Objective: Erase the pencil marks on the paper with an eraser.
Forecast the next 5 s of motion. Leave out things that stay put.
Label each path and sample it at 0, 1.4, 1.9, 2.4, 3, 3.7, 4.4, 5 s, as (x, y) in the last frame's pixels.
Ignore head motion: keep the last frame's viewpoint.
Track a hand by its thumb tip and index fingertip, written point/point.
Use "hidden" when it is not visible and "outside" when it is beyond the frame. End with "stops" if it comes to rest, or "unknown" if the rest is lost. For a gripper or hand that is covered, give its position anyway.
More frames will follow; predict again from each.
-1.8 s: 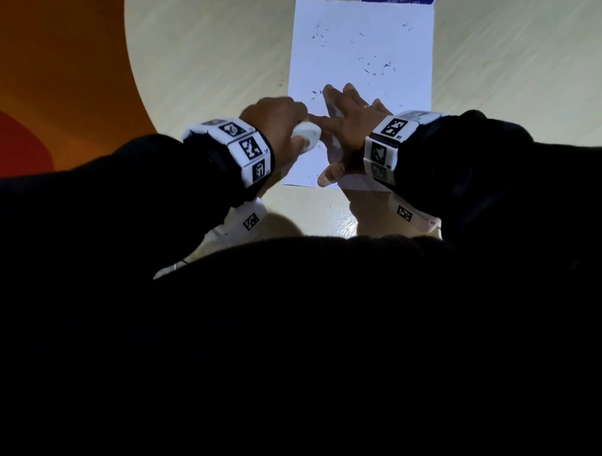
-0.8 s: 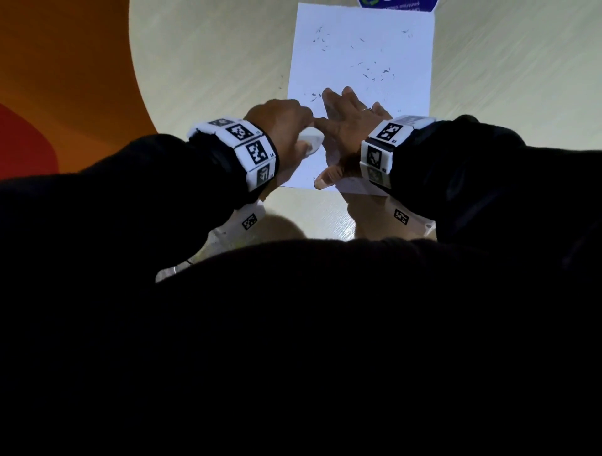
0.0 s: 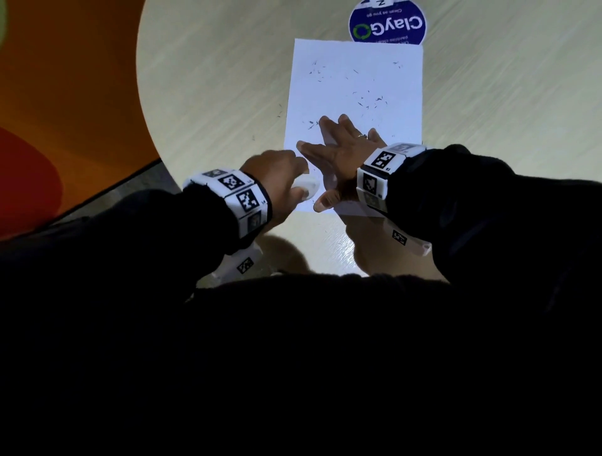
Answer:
white eraser: (306, 187) (296, 171) (296, 175) (294, 171) (307, 176) (307, 174) (327, 175) (329, 179)
white sheet of paper: (356, 120) (356, 120) (356, 120) (356, 120) (356, 120) (356, 120) (363, 122) (368, 122)
left hand: (306, 187)/(299, 183) (297, 168)/(293, 166) (296, 176)/(291, 174) (295, 169)/(290, 168) (306, 178)/(302, 175) (307, 174)/(301, 172) (327, 171)/(319, 168) (329, 175)/(323, 172)
right hand: (315, 210)/(302, 142) (315, 207)/(301, 139) (314, 206)/(301, 139) (314, 206)/(301, 139) (314, 205)/(302, 137) (315, 204)/(306, 133) (333, 199)/(327, 135) (333, 199)/(328, 134)

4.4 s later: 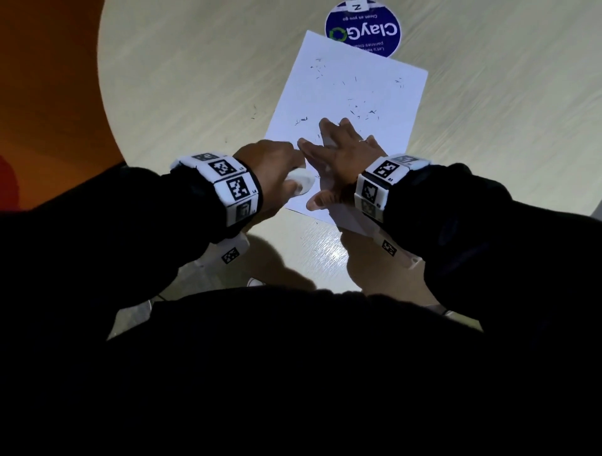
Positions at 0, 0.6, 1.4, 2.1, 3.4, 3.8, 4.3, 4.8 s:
white eraser: (302, 181) (304, 185) (302, 160) (296, 156) (303, 169) (306, 164) (296, 148) (297, 142)
white sheet of paper: (339, 127) (343, 127) (343, 127) (343, 127) (343, 127) (343, 127) (343, 127) (363, 138)
left hand: (302, 176)/(294, 173) (305, 181)/(298, 177) (302, 161)/(290, 160) (301, 159)/(287, 161) (303, 168)/(290, 170) (304, 165)/(291, 165) (300, 158)/(288, 151) (289, 143)/(285, 143)
right hand: (309, 205)/(303, 139) (309, 204)/(304, 138) (309, 207)/(301, 138) (308, 206)/(301, 136) (308, 204)/(303, 134) (307, 206)/(302, 136) (309, 203)/(306, 135) (315, 203)/(328, 148)

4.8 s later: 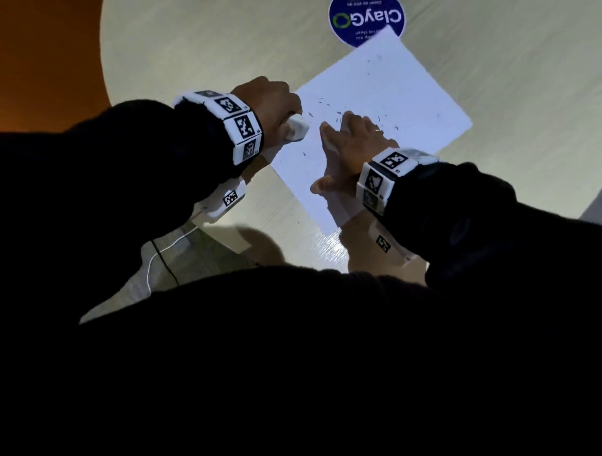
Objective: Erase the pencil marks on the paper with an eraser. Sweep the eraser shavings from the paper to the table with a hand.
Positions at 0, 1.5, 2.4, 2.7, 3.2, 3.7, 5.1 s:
white eraser: (297, 128) (298, 147) (298, 119) (295, 160) (303, 131) (302, 135) (241, 77)
white sheet of paper: (362, 124) (358, 158) (365, 160) stops
left hand: (289, 128)/(285, 128) (300, 152)/(285, 153) (295, 119)/(280, 118) (297, 159)/(286, 158) (302, 132)/(288, 133) (305, 144)/(289, 145) (252, 95)/(245, 74)
right hand: (314, 189)/(328, 135) (308, 159)/(309, 101) (307, 187)/(316, 107) (308, 176)/(312, 105) (307, 161)/(311, 107) (305, 186)/(310, 106) (328, 198)/(358, 177)

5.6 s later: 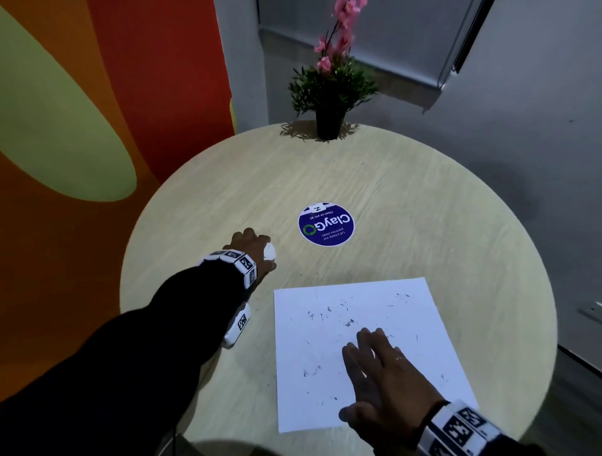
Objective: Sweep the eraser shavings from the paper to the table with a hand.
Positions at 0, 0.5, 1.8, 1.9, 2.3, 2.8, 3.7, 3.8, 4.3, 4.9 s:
left hand: (275, 264)/(267, 239) (248, 301)/(235, 275) (293, 306)/(278, 267) (293, 299)/(278, 260) (283, 300)/(263, 257) (283, 313)/(274, 275) (295, 314)/(285, 273) (294, 308)/(283, 268) (297, 312)/(282, 272) (280, 316)/(272, 278)
right hand: (343, 409)/(345, 341) (346, 415)/(351, 346) (364, 414)/(365, 340) stops

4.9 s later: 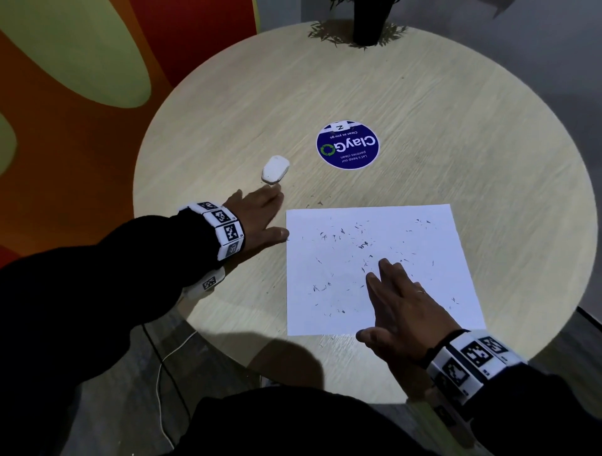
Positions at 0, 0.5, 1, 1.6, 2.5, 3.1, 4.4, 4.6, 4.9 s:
white eraser: (276, 169) (276, 169) (276, 169) (276, 169) (280, 156) (310, 148) stops
left hand: (286, 233)/(282, 196) (284, 219)/(279, 185) (287, 231)/(278, 192) (296, 208)/(287, 175) (277, 165)/(281, 150) (289, 164)/(278, 153) (307, 254)/(293, 208) (317, 259)/(304, 211) (339, 264)/(327, 212)
right hand: (357, 328)/(369, 265) (355, 328)/(368, 265) (355, 327)/(368, 264) (354, 326)/(368, 264) (355, 327)/(370, 264) (356, 331)/(368, 266) (360, 342)/(369, 274) stops

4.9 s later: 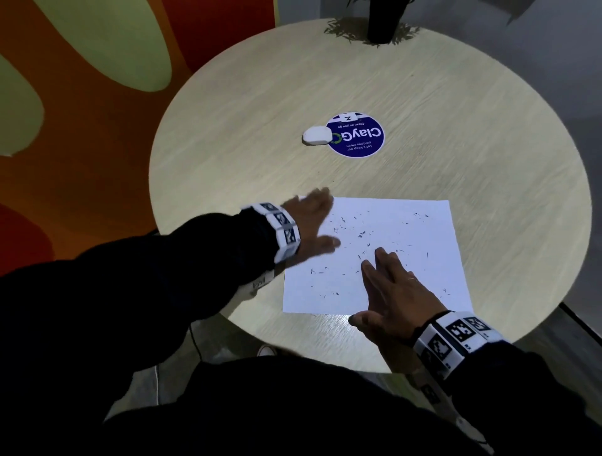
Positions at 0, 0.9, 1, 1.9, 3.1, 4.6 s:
white sheet of paper: (374, 252) (374, 252) (374, 252) (363, 246) (350, 255) (350, 255)
left hand: (337, 243)/(329, 195) (327, 231)/(316, 189) (330, 247)/(324, 203) (292, 246)/(290, 199) (283, 254)/(282, 194) (274, 257)/(277, 197)
right hand: (350, 313)/(364, 255) (350, 302)/(358, 254) (347, 300)/(355, 254) (319, 264)/(324, 229) (291, 234)/(307, 204) (275, 246)/(293, 216)

